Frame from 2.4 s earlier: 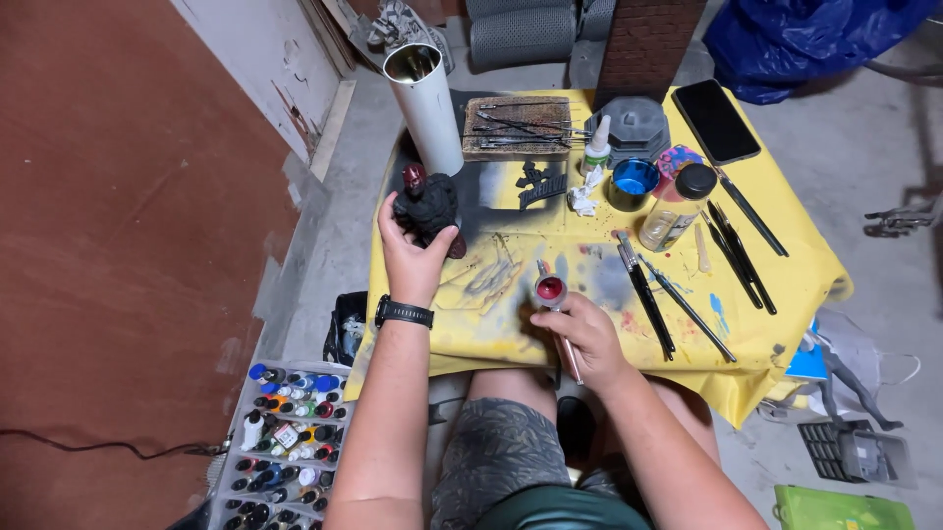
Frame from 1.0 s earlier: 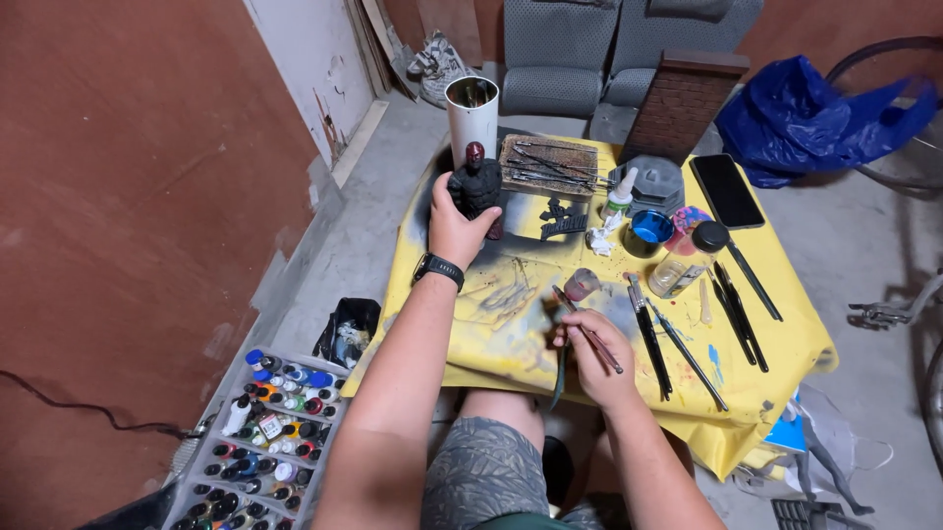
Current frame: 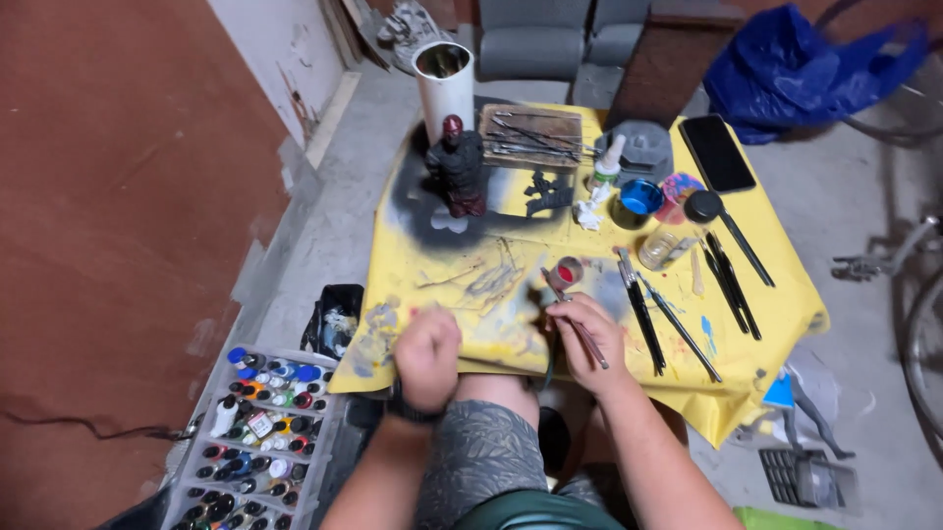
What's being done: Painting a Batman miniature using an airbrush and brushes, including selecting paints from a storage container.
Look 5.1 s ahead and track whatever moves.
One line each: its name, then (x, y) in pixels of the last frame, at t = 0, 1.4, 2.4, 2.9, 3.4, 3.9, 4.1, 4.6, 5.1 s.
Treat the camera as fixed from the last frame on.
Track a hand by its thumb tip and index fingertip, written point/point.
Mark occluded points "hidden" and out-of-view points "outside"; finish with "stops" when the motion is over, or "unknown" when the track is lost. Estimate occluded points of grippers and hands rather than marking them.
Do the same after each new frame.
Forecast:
silver airbrush with paint cup: (570, 312) (562, 450) (566, 445) (571, 440) (573, 436) (579, 445) (573, 421) (575, 429) (573, 452)
left hand: (457, 318)/(459, 343) (427, 490)/(438, 504) (277, 398)/(277, 401) (237, 418)/(250, 416) outside outside outside outside outside
right hand: (555, 312)/(546, 311) (551, 462)/(546, 453) (553, 458)/(550, 448) (558, 452)/(554, 442) (560, 447)/(556, 438) (565, 446)/(561, 437) (568, 444)/(564, 436) (568, 448)/(561, 440) (569, 460)/(561, 451)

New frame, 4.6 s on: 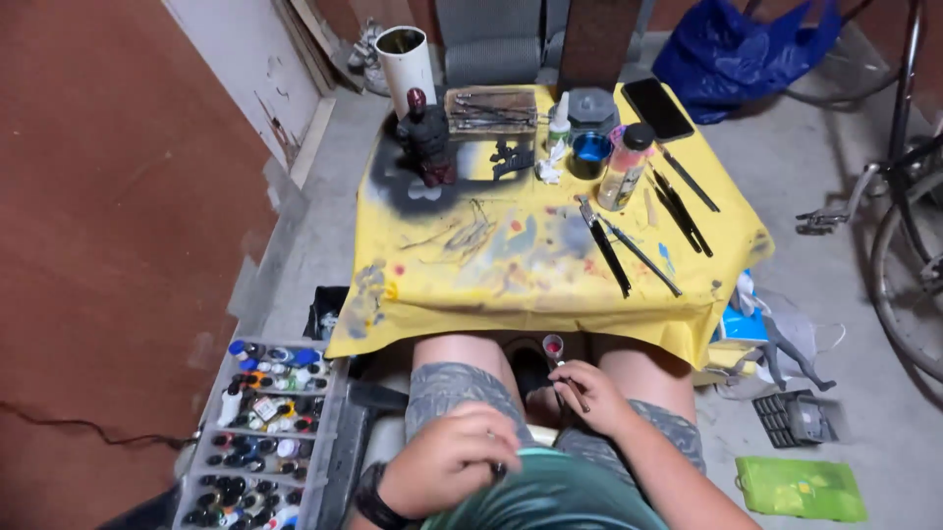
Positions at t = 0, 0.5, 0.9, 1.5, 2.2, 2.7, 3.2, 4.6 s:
silver airbrush with paint cup: (561, 370) (561, 387) (559, 381) (572, 385) (546, 373) (543, 366) (543, 364) (537, 369)
left hand: (481, 497)/(511, 506) (518, 456)/(531, 454) (490, 475)/(513, 476) (555, 391)/(550, 399) (543, 376)/(555, 365) (539, 364)/(549, 355) stops
right hand: (557, 387)/(550, 382) (559, 394)/(551, 390) (557, 395)/(551, 392) (569, 401)/(553, 379) (683, 141)/(717, 108) (629, 122)/(675, 80) (630, 119)/(676, 78) (569, 376)/(572, 320)

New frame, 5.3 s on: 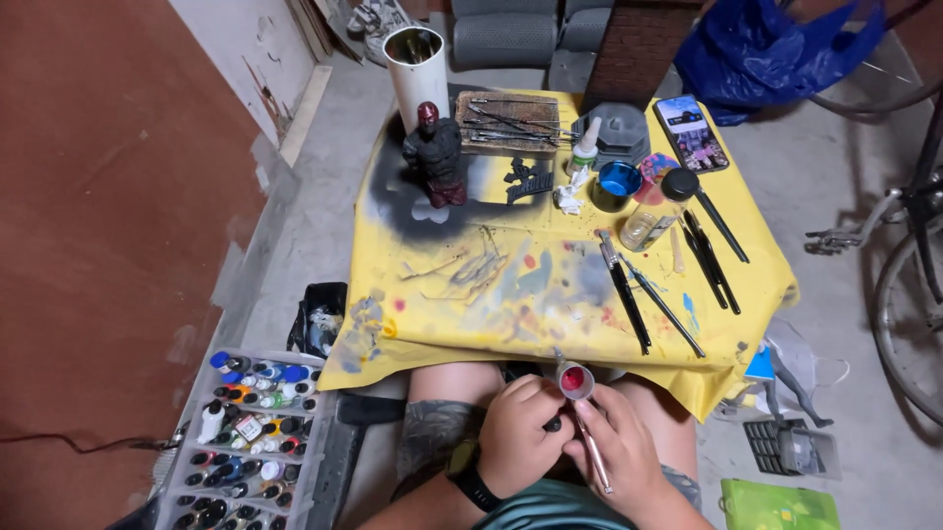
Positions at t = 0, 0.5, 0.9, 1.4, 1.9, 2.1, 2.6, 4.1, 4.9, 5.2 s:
silver airbrush with paint cup: (582, 412) (644, 391) (635, 380) (630, 393) (631, 406) (635, 376) (631, 351) (585, 339) (549, 348) (552, 335)
red paint bottle with white label: hidden (514, 430) (468, 410) (482, 419) (500, 404) (511, 379) (511, 369) (504, 347) (507, 364) (508, 363)
black paint bottle cap: hidden (491, 409) (445, 411) (472, 402) (503, 391) (516, 387) hidden (525, 347) (533, 363) (533, 359)
left hand: (565, 410)/(565, 408) (522, 450)/(536, 431) (496, 393)/(513, 384) (503, 372)/(516, 388) (502, 415)/(521, 398) (484, 414)/(517, 444) (487, 407)/(506, 421) (523, 372)/(529, 332) (533, 381)/(519, 344) (523, 374)/(513, 339)
right hand: (572, 449)/(580, 404) (645, 415)/(629, 404) (639, 411)/(622, 399) (632, 407)/(614, 396) (631, 406)/(613, 393) (632, 407)/(615, 394) (626, 403)/(612, 387) (563, 362)/(555, 348) (539, 372)/(527, 354) (537, 360)/(540, 350)

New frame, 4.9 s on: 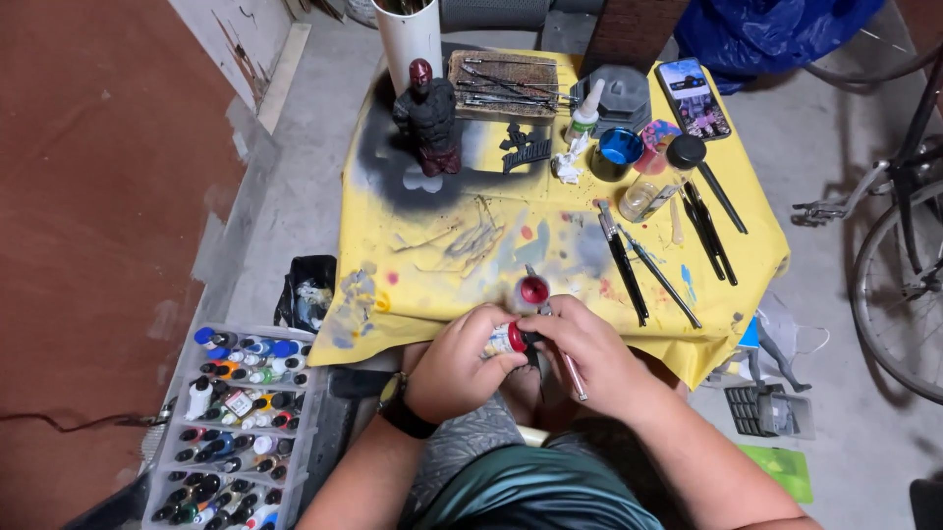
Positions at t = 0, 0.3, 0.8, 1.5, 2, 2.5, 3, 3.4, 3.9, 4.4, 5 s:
silver airbrush with paint cup: (548, 322) (550, 309) (555, 301) (567, 316) (561, 340) stops
red paint bottle with white label: (504, 339) (505, 337) (508, 333) (499, 345) (509, 303) (546, 301) hidden hidden hidden hidden hidden
black paint bottle cap: (530, 337) (530, 334) (537, 327) (549, 331) (541, 349) stops
left hand: (530, 356)/(516, 318) (521, 349)/(510, 314) (523, 342)/(513, 312) (519, 355)/(519, 326) (510, 315)/(520, 280) (533, 298)/(549, 282) (538, 294)/(552, 277) (541, 294)/(550, 280) (546, 296)/(551, 279) (546, 301)/(552, 283) (551, 307)/(546, 288)

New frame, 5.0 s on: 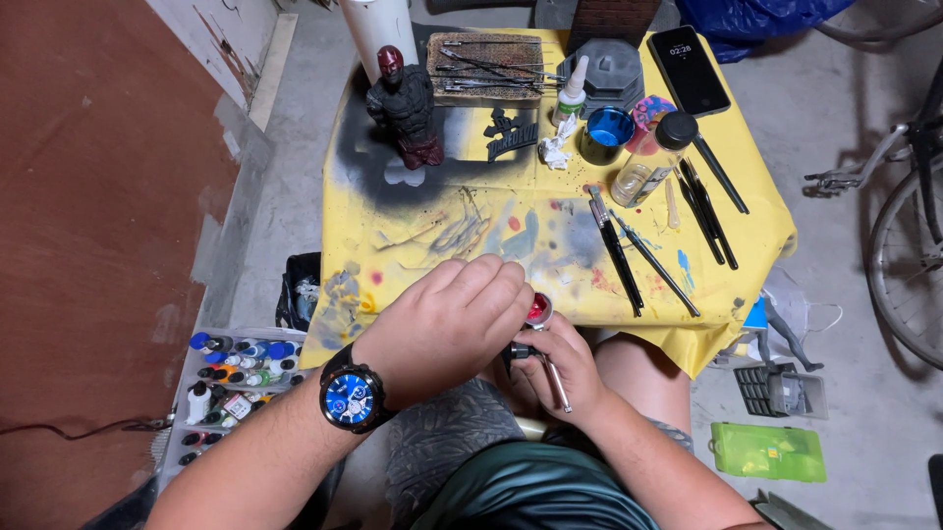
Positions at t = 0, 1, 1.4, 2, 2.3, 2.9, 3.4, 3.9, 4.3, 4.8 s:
silver airbrush with paint cup: (544, 339) (540, 333) (559, 309) (536, 328) (540, 321) (543, 315) (544, 311) (548, 319) (553, 325) (549, 351)
red paint bottle with white label: hidden (478, 296) (484, 331) (498, 364) (496, 356) (495, 349) (495, 343) (497, 348) (501, 348) (342, 357)
black paint bottle cap: (520, 350) (520, 348) (535, 318) (527, 351) (526, 342) (527, 338) (528, 331) (532, 336) (531, 339) (317, 367)
left hand: (523, 310)/(519, 289) (485, 305)/(487, 271) (493, 339)/(499, 306) (501, 359)/(507, 368) (498, 351)/(508, 350) (503, 349)/(512, 346) (502, 345)/(510, 336) (507, 353)/(512, 328) (511, 358)/(516, 317) (351, 363)/(332, 343)
right hand: (515, 356)/(513, 333) (515, 353)/(512, 330) (531, 326)/(527, 304) (529, 364)/(522, 343) (527, 351)/(517, 332) (529, 347)/(518, 328) (530, 342)/(519, 324) (534, 344)/(523, 328) (532, 351)/(526, 324) (535, 380)/(529, 354)

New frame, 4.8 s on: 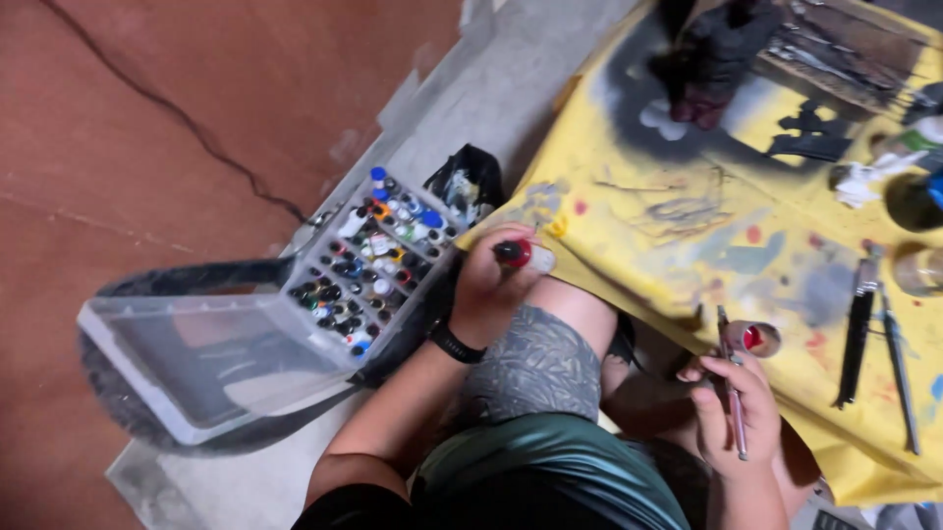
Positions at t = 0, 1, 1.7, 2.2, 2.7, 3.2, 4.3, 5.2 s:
silver airbrush with paint cup: (732, 374) (682, 366) (680, 363) (682, 369) (680, 367) (671, 365) (654, 363) (711, 375)
white bottle with dark cap: (354, 222) (354, 222) (339, 220) (376, 240) (395, 252) (415, 264) (415, 264) hidden
red paint bottle with pale label: hidden hidden hidden hidden hidden hidden (313, 201) (503, 302)
left hand: (536, 266)/(527, 239) (402, 233)/(410, 229) (327, 211)/(326, 204) (364, 232)/(364, 224) (398, 257)/(408, 254) (340, 241)/(346, 234) (288, 208)/(289, 211) (515, 313)/(535, 281)
right hand: (697, 390)/(703, 362) (652, 383)/(653, 362) (653, 377)/(652, 357) (654, 381)/(653, 362) (652, 382)/(650, 363) (645, 380)/(644, 361) (635, 376)/(629, 361) (685, 384)/(679, 366)

